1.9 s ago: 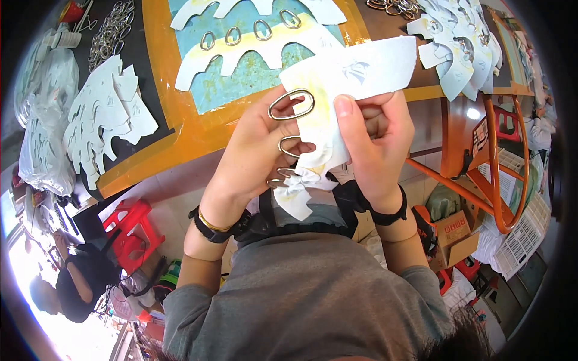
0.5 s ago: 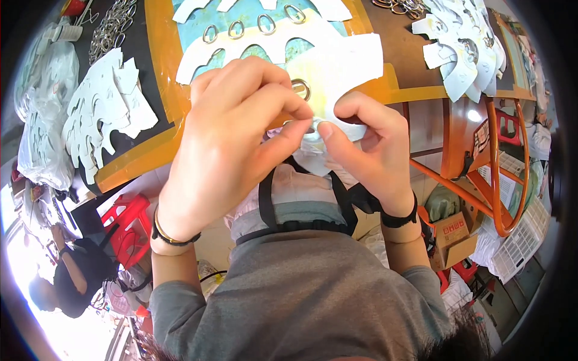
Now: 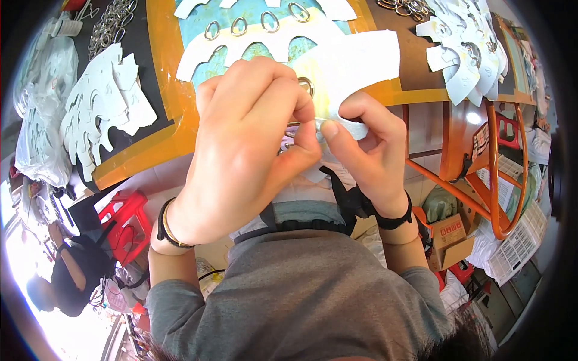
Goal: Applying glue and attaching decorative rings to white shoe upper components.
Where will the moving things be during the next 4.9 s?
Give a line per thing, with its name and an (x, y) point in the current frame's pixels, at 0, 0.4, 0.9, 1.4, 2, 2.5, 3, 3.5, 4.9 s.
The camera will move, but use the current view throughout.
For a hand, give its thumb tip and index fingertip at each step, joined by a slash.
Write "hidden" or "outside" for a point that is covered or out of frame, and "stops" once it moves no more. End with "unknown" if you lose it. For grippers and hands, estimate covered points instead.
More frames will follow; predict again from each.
white shoe upper piece with metal rings: (329, 96) (336, 106) (321, 104) (318, 103) (316, 100) (316, 103) (317, 102) (320, 106) (328, 132)
left hand: (291, 131)/(296, 118) (281, 89)/(266, 82) (310, 126)/(303, 111) (312, 111)/(310, 104) (313, 111)/(301, 95) (313, 122)/(294, 97) (310, 123)/(289, 95) (305, 127)/(286, 94) (307, 114)/(306, 85)
right hand: (326, 130)/(331, 123) (334, 129)/(343, 125) (319, 126)/(333, 121) (324, 115)/(328, 115) (325, 121)/(320, 110) (328, 119)/(323, 109) (326, 116)/(323, 120) (328, 115)/(327, 124) (328, 92)/(306, 83)

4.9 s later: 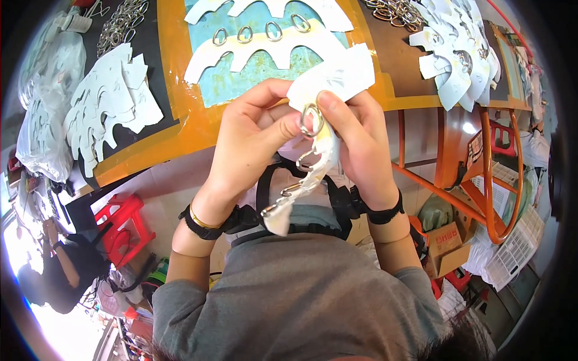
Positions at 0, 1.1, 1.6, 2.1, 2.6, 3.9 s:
white shoe upper piece with metal rings: (325, 134) (316, 113) (310, 109) (350, 158) (366, 147) (307, 77)
left hand: (306, 116)/(306, 91) (277, 98)/(286, 77) (288, 107)/(272, 89) (324, 193)/(346, 209) (378, 193)/(392, 192) (295, 100)/(279, 72)
right hand: (326, 96)/(305, 89) (325, 77)/(321, 99) (324, 73)/(300, 82) (357, 144)/(348, 147) (396, 133)/(385, 132) (315, 100)/(322, 95)

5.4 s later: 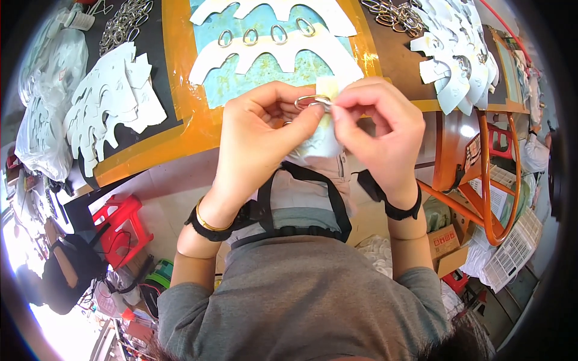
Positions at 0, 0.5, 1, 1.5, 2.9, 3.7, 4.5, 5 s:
white shoe upper piece with metal rings: (325, 122) (321, 127) (330, 108) (330, 111) (320, 105) (320, 76) (327, 106) (342, 115)
left hand: (316, 111)/(313, 96) (315, 104)/(311, 99) (312, 105)/(312, 96) (321, 116)/(318, 105) (315, 109)/(303, 114) (290, 76)/(290, 86) (316, 110)/(315, 101) (337, 117)/(332, 114)
right hand: (336, 110)/(341, 103) (334, 101)/(340, 87) (335, 103)/(343, 99) (333, 101)/(337, 98) (328, 102)/(331, 93) (339, 81)/(346, 65) (337, 98)/(340, 93) (337, 102)/(348, 97)

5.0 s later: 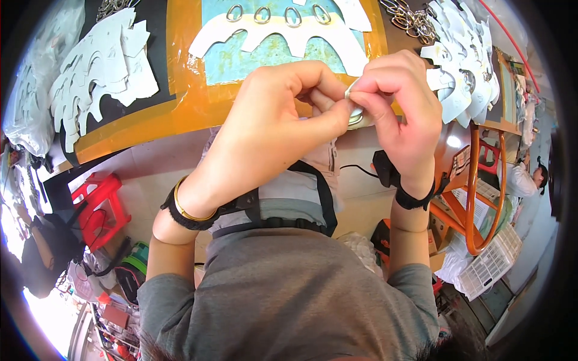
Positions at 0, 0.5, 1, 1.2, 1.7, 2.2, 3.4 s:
white shoe upper piece with metal rings: (354, 108) (357, 98) (349, 97) (349, 101) (349, 110) (353, 114) (335, 38)
left hand: (348, 109)/(343, 105) (346, 109)/(338, 104) (338, 111)/(332, 105) (339, 111)/(333, 103) (338, 116)/(331, 116) (337, 117)/(324, 121) (297, 38)/(295, 51)
right hand: (349, 94)/(364, 91) (366, 93)/(376, 87) (358, 101)/(370, 95) (355, 102)/(363, 94) (349, 101)/(360, 96) (348, 112)/(362, 104) (318, 72)/(337, 60)

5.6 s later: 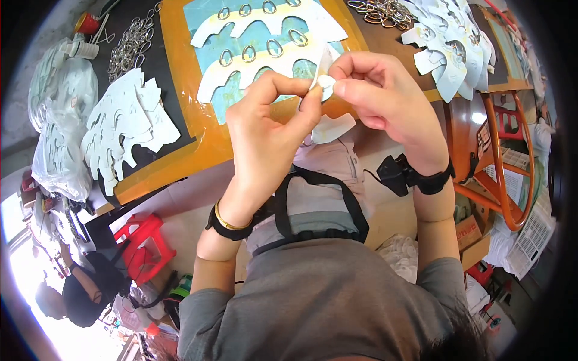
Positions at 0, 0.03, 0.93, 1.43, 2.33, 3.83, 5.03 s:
white shoe upper piece with metal rings: (323, 88) (322, 88) (317, 97) (313, 108) (300, 77) (303, 79) (308, 91)
left hand: (311, 93)/(304, 91) (312, 94)/(306, 91) (308, 95)/(303, 102) (320, 119)/(291, 84) (264, 83)/(273, 76) (302, 99)/(290, 113) (310, 110)/(300, 112)
right hand: (335, 92)/(337, 98) (335, 93)/(336, 100) (325, 99)/(338, 101) (320, 114)/(335, 114) (382, 92)/(382, 76) (314, 109)/(329, 112) (331, 119)/(344, 125)

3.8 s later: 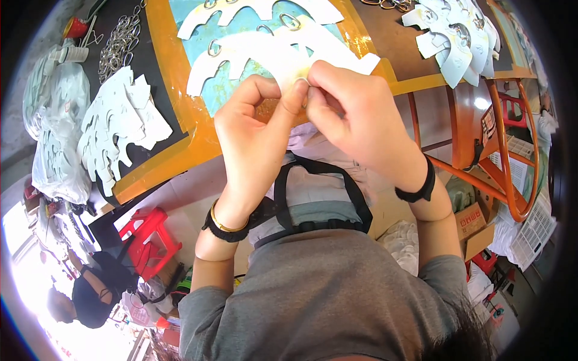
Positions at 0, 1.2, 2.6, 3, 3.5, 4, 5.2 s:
white shoe upper piece with metal rings: (298, 65) (303, 78) (289, 98) (317, 91) (313, 82) (316, 81) (314, 73)
left hand: (298, 86)/(286, 102) (306, 98)/(295, 101) (299, 105)/(298, 102) (332, 108)/(326, 95) (326, 91)/(326, 90) (318, 81)/(324, 83) (316, 79)/(320, 74)
right hand: (310, 97)/(327, 99) (330, 107)/(344, 114) (307, 129)/(330, 128) (337, 123)/(350, 123) (345, 102)/(344, 112) (337, 87)/(344, 105) (333, 89)/(342, 98)

